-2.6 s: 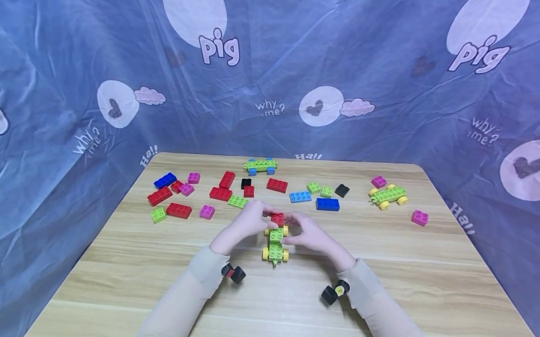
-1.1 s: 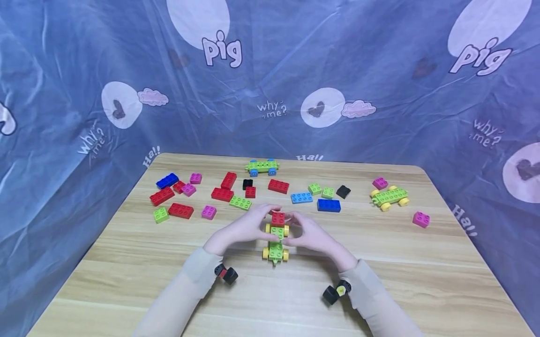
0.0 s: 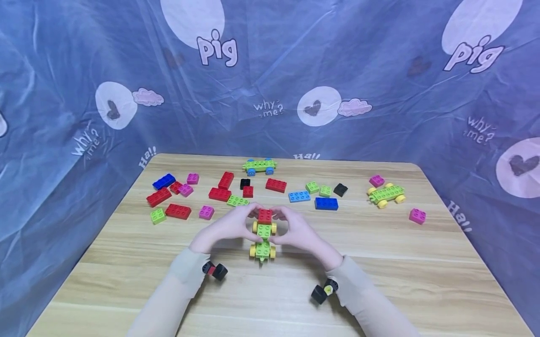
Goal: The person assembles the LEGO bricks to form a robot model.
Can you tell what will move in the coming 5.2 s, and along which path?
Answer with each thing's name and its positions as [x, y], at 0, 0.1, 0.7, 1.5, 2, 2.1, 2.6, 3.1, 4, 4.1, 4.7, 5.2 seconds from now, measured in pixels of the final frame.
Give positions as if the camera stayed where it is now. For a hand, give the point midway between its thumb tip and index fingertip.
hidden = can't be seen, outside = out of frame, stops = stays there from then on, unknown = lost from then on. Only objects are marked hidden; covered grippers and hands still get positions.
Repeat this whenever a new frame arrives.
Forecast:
green toy car with red and green bricks: [263, 236] [262, 236] [243, 232] [230, 229] stops
left hand: [269, 227] [268, 226] [248, 222] [234, 220] stops
right hand: [274, 225] [273, 225] [252, 222] [239, 219] [241, 218] [244, 218] [275, 214] [328, 206] [383, 194] [385, 193] [395, 193] [394, 194]

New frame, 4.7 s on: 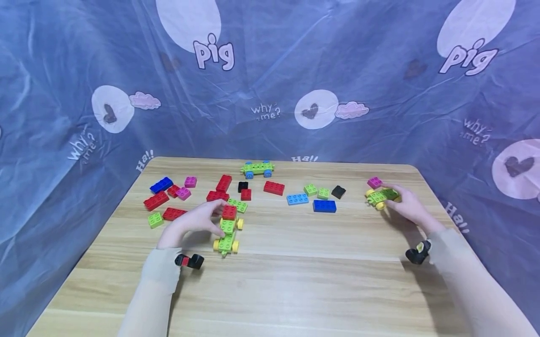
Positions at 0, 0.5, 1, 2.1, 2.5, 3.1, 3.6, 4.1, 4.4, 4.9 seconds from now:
green car base with yellow wheels: [384, 196] [383, 196] [382, 196] [364, 190] [348, 189] [322, 199] [306, 211] [299, 220] [299, 223] [297, 226]
right hand: [393, 194] [392, 195] [390, 197] [371, 193] [354, 191] [329, 202] [311, 215] [304, 224] [303, 227] [302, 231]

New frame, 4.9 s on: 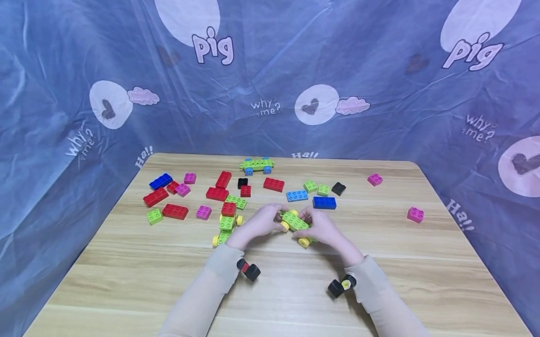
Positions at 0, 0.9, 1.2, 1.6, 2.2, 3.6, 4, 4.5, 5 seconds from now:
left hand: [293, 221] [289, 220] [288, 222] [289, 228] [296, 232] [298, 233] [297, 229] [285, 208] [247, 184]

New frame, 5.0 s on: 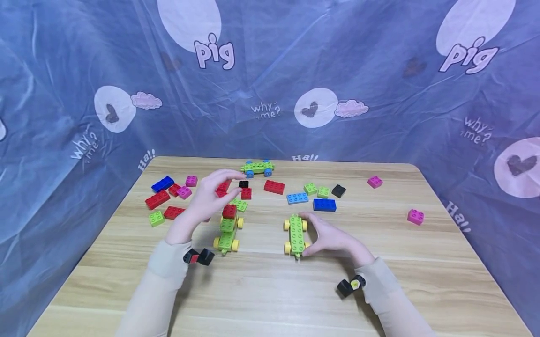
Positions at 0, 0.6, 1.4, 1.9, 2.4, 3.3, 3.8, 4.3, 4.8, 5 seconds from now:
pink square brick: [205, 214] [205, 214] [205, 214] [205, 214] [207, 205] [250, 188] [283, 203] [293, 214] [295, 220] [294, 221]
left hand: [247, 185] [213, 195] [213, 214] [211, 216] [212, 206] [258, 190] [292, 206] [303, 216] [304, 223] [304, 224]

